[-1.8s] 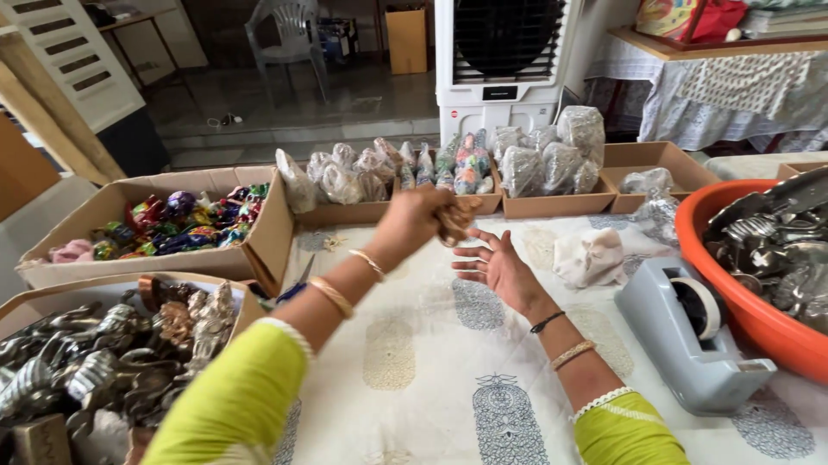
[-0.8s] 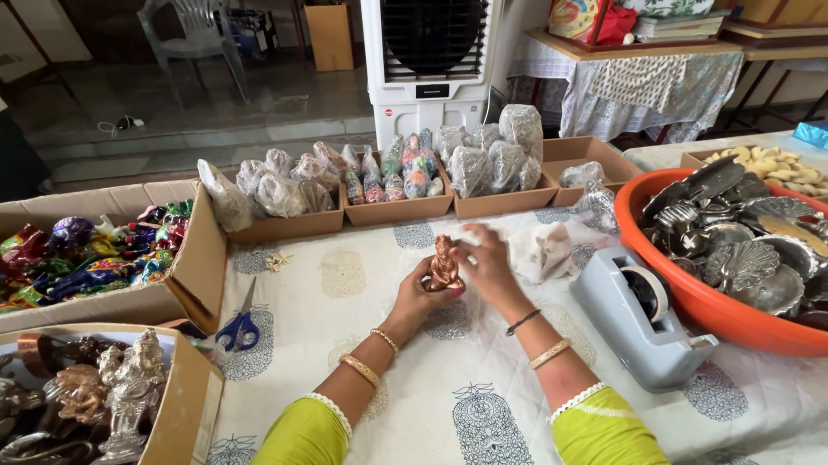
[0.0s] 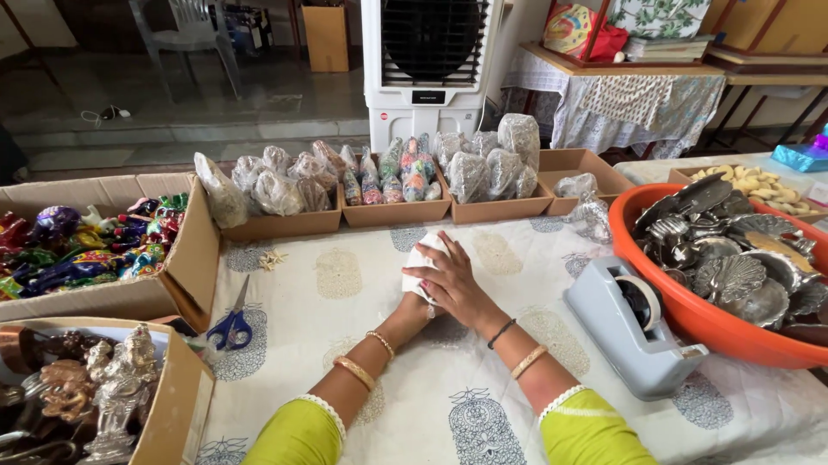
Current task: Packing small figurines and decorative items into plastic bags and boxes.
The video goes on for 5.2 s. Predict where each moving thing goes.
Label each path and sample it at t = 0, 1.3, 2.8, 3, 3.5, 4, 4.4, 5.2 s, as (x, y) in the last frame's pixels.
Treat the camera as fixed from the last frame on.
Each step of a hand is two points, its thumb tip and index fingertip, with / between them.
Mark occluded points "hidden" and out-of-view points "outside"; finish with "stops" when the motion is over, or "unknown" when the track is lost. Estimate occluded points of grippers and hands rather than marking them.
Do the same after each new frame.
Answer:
small copper figurine: hidden (399, 247) (417, 278) (421, 278) (447, 260) (424, 268) (414, 280) (415, 283)
white wiping cloth: (422, 265) (412, 255) (549, 239) (553, 254) stops
clear plastic bag: hidden hidden (429, 306) (429, 306) (429, 306) (418, 307) (405, 298) (401, 301)
left hand: (449, 302)/(445, 276) (392, 260)/(412, 257) (412, 266)/(416, 264) (416, 266)/(421, 264) (416, 266)/(400, 249) (428, 311)/(400, 251) (387, 266)/(383, 243) (381, 274)/(388, 254)
right hand: (421, 283)/(404, 271) (418, 293)/(406, 281) (522, 262)/(524, 233) (469, 249)/(475, 231) (447, 264)/(447, 249) (430, 292)/(429, 259) (422, 307)/(414, 275) (418, 310)/(418, 279)

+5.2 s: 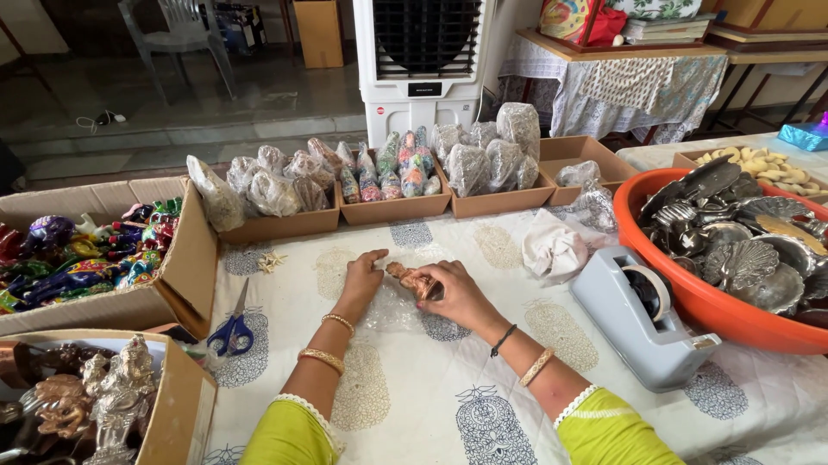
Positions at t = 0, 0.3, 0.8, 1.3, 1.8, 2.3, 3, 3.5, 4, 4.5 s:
small copper figurine: (414, 280) (412, 284) (412, 281) (414, 281) (415, 285) (418, 287) (423, 291) stops
clear plastic bag: (400, 300) (397, 299) (394, 298) (391, 297) (406, 293) (422, 288) (401, 293) (398, 290) (410, 287) (415, 294)
left hand: (380, 272)/(387, 251) (383, 265)/(385, 242) (380, 254)/(383, 240) (375, 254)/(378, 242) (392, 281)/(403, 258) (402, 285)/(411, 279) (416, 299)/(413, 278) (419, 294)/(407, 260) (413, 278)/(412, 272) (405, 279)/(409, 268)
right hand: (419, 308)/(417, 276) (413, 313)/(414, 280) (415, 312)/(422, 277) (412, 312)/(421, 280) (407, 315)/(423, 248) (433, 261)/(442, 243) (419, 266)/(421, 260) (424, 260)/(423, 254) (426, 253)/(423, 244) (424, 268)/(418, 264)

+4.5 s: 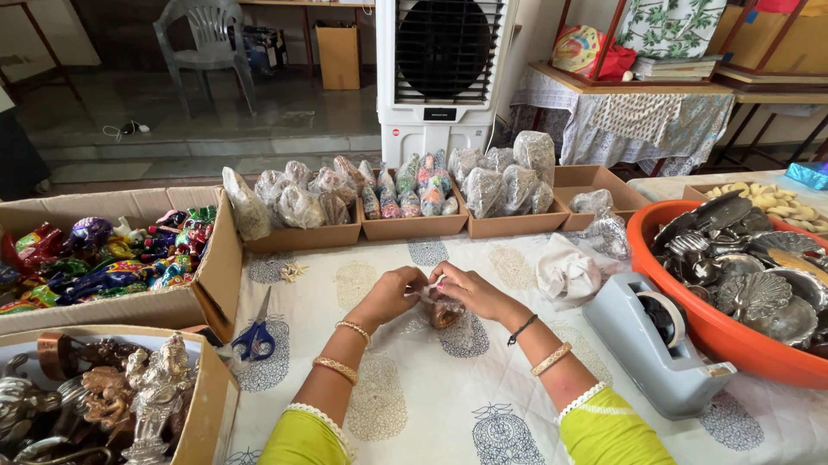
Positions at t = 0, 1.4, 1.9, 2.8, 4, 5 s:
left hand: (420, 297)/(423, 286) (416, 297)/(417, 292) (428, 303)/(419, 292) (435, 311)/(427, 302) (438, 320)/(427, 306) (437, 313)/(429, 309)
right hand: (440, 287)/(434, 283) (444, 317)/(426, 299) (443, 315)/(429, 290) (444, 314)/(440, 298) (450, 296)/(451, 293) (462, 337)/(447, 329)

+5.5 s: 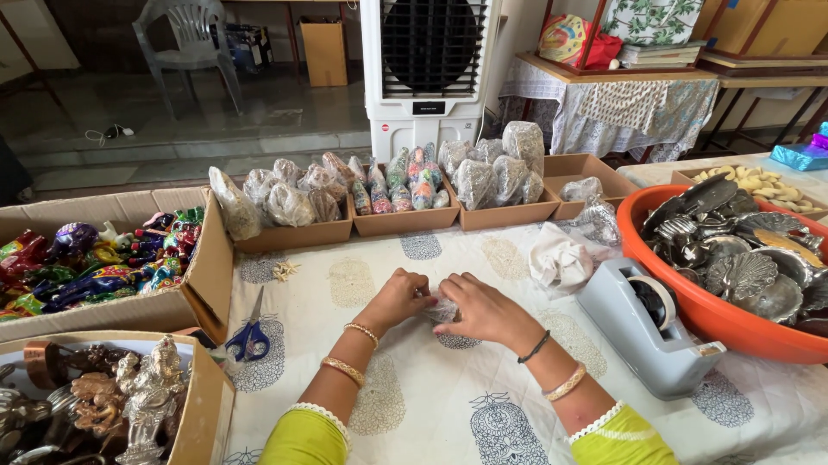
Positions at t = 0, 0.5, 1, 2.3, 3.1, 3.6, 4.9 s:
left hand: (434, 303)/(424, 298) (439, 310)/(426, 298) (441, 310)/(435, 295) (443, 304)/(436, 299) (444, 313)/(453, 291) (446, 311)/(457, 285) (456, 314)/(455, 287)
right hand: (439, 329)/(446, 298) (447, 296)/(451, 289) (450, 302)/(438, 271) (451, 294)/(451, 286) (478, 285)/(475, 277) (469, 295)/(470, 285) (464, 287)/(468, 281)

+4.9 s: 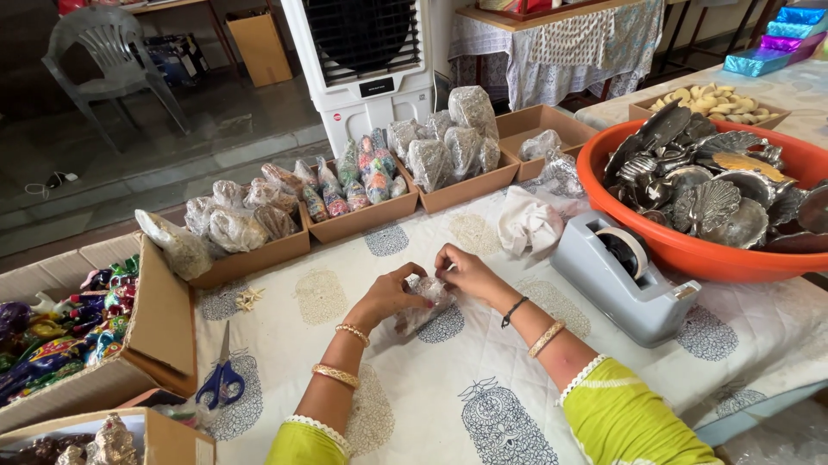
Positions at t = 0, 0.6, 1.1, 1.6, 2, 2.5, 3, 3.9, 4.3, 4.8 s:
left hand: (430, 308)/(425, 279) (428, 304)/(424, 281) (430, 297)/(423, 279) (430, 297)/(425, 280) (429, 296)/(423, 280) (410, 304)/(414, 273) (419, 309)/(422, 283) stops
right hand: (436, 276)/(439, 268) (430, 287)/(434, 282) (435, 272)/(434, 270) (453, 288)/(451, 288) (440, 270)/(440, 265) (435, 309)/(420, 285) (434, 306)/(422, 286) (442, 310)/(425, 297) (424, 295)/(423, 291) (446, 314)/(430, 301)

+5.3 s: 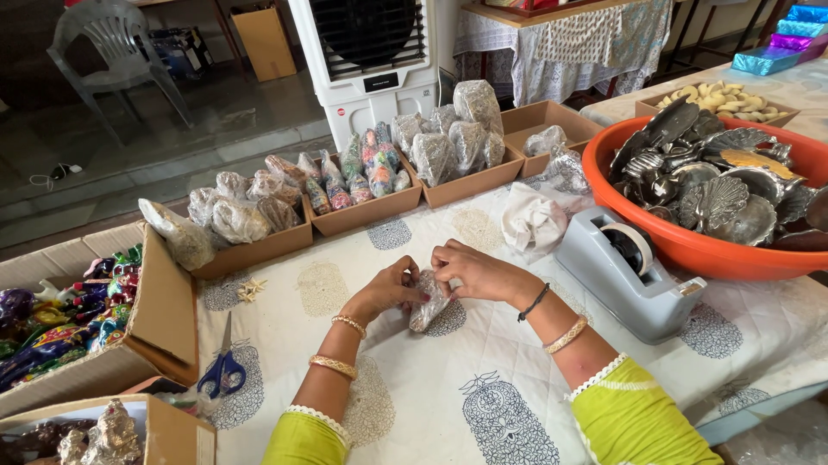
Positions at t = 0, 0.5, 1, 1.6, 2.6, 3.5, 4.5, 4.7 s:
small copper figurine: (427, 305) (425, 307) (426, 306) (434, 294) (447, 287) (448, 288) (451, 304) (451, 303)
clear plastic bag: (428, 301) (426, 305) (428, 303) (435, 293) (449, 286) (450, 285) (454, 302) (454, 300)
left hand: (429, 300)/(417, 279) (427, 299)/(417, 282) (428, 297)/(422, 283) (432, 285)/(425, 282) (437, 285)/(430, 278) (440, 283)/(439, 276) (451, 297)/(439, 292) (452, 298)/(440, 294)
right hand: (453, 303)/(452, 296) (440, 292)/(435, 287) (432, 293)/(430, 279) (441, 287)/(444, 272) (441, 278)/(450, 269) (447, 268)/(445, 259) (687, 277)/(693, 274) (681, 273)/(689, 272)

